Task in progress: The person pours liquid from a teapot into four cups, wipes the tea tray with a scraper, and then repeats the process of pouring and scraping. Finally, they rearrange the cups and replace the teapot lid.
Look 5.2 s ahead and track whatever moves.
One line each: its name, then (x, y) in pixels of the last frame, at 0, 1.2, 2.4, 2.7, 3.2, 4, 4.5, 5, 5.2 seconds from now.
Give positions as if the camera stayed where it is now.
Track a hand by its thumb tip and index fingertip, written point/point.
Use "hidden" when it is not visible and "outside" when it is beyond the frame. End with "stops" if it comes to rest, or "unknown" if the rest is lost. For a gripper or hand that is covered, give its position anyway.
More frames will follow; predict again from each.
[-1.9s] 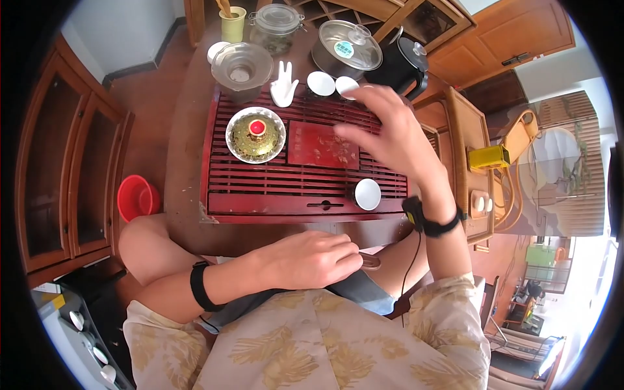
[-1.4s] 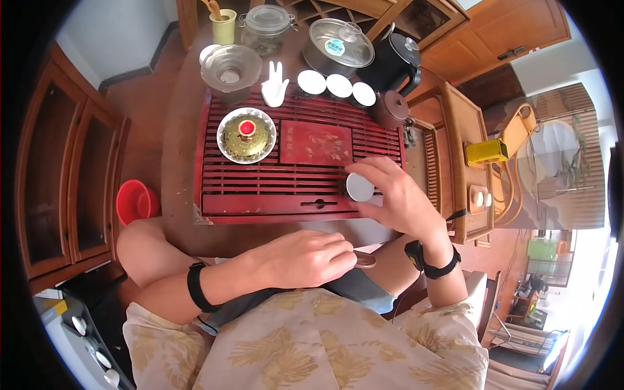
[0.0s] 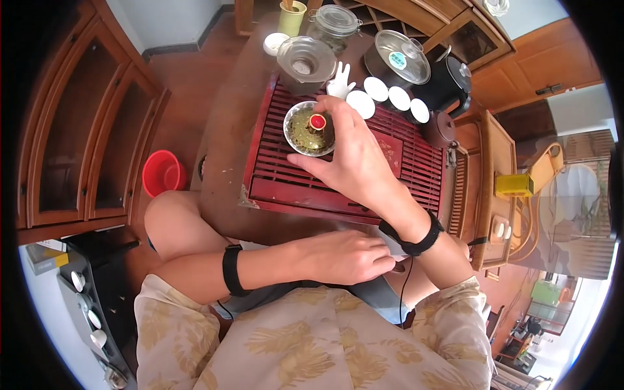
gold patterned gaiwan with red-knobbed lid: (311, 129) (292, 125) stops
brown tea tray scraper: (398, 259) (399, 227) (358, 135) (360, 140) (376, 150) (398, 168) (412, 166) (411, 176) (396, 173)
left hand: (379, 270)/(374, 264) (384, 232)/(395, 219) (355, 143)/(349, 141) (354, 150)/(353, 146) (365, 160)/(369, 156) (386, 174)/(390, 171) (401, 175)/(405, 170) (398, 185)/(405, 179) (383, 182)/(390, 176)
right hand: (297, 157)/(319, 104) (396, 244)/(404, 219) (488, 139)/(480, 136) (488, 139)/(480, 136) (492, 143)/(485, 139) (486, 143)/(482, 138) (489, 146)/(485, 140) stops

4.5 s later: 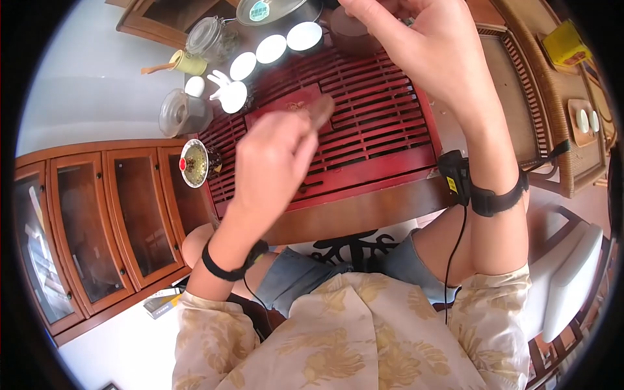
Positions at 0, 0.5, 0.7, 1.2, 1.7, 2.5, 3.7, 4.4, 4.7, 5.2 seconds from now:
brown tea tray scraper: (319, 112) (321, 127) (308, 133) (317, 172) (309, 170) (337, 167) (365, 112) (389, 104) (394, 91) (414, 114)
left hand: (310, 133)/(303, 126) (308, 150)/(303, 140) (295, 154)/(292, 146) (300, 186)/(295, 183) (295, 183)/(289, 180) (326, 174)/(321, 170) (340, 119)/(348, 106) (365, 108)/(372, 98) (370, 96)/(374, 86) (377, 121)/(396, 111)
right hand: outside outside outside outside (341, 0)/outside (345, 0)/outside outside outside outside outside

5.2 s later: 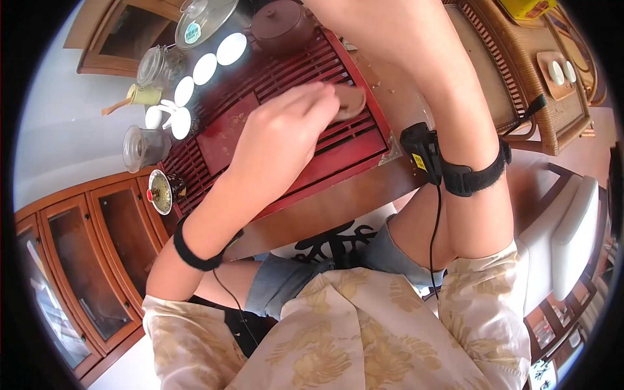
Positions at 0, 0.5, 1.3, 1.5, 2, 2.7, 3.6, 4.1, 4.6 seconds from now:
brown tea tray scraper: (347, 101) (370, 103) (323, 126) (300, 142) (254, 171) (274, 153) (274, 161) (261, 186) (261, 199)
left hand: (310, 118)/(325, 104) (333, 107)/(344, 96) (292, 130)/(305, 118) (268, 150)/(278, 139) (235, 179)/(236, 169) (245, 155)/(255, 142) (250, 168)/(256, 158) (244, 194)/(248, 183) (240, 205)/(243, 196)

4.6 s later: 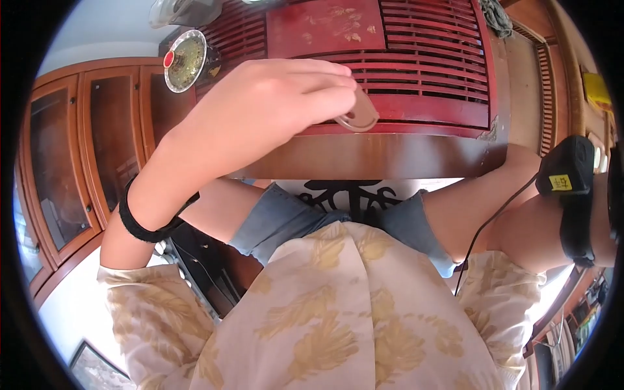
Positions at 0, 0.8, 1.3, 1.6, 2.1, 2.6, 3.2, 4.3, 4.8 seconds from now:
brown tea tray scraper: (357, 111) (340, 115) (475, 124) (392, 117) (466, 144) (421, 128) (417, 136) (345, 68) (428, 129)
left hand: (317, 108)/(336, 97) (302, 121)/(312, 109) (435, 113)/(466, 111) (351, 118)/(382, 105) (436, 135)/(464, 131) (381, 119)/(418, 115) (384, 129)/(412, 120) (328, 79)/(329, 68) (385, 115)/(427, 115)

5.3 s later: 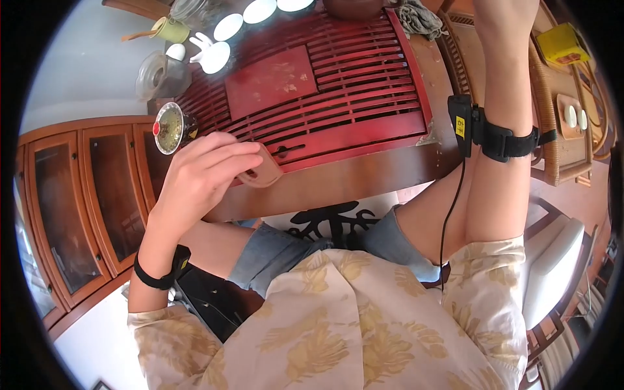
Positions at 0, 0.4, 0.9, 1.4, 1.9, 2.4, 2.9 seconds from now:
brown tea tray scraper: (259, 167) (238, 138) (248, 155) (247, 154) (248, 153) (248, 151) (252, 149)
left hand: (236, 167)/(254, 154) (236, 148)/(226, 149) (247, 163)/(237, 161) (244, 163)/(237, 158) (242, 161)/(238, 153) (239, 156)/(236, 147) (242, 153)/(238, 144)

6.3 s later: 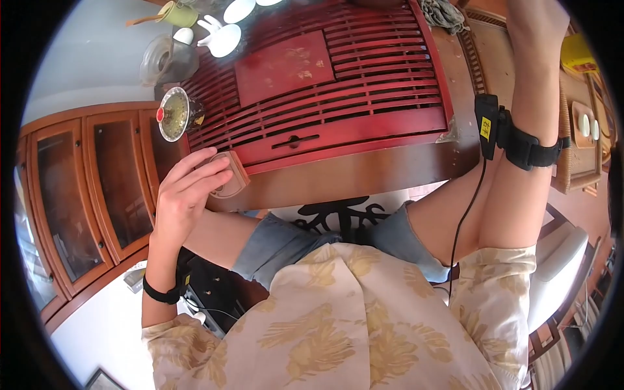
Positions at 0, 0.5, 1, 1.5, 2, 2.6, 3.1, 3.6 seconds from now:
brown tea tray scraper: (228, 175) (184, 174) (183, 179) (187, 179) (190, 177) (194, 175) (205, 167) (215, 161)
left hand: (211, 185)/(225, 170) (184, 176)/(186, 180) (182, 179)/(190, 185) (186, 177)/(195, 183) (190, 176)/(197, 182) (196, 175)/(202, 179) (207, 167)/(212, 171) (218, 159)/(222, 172)

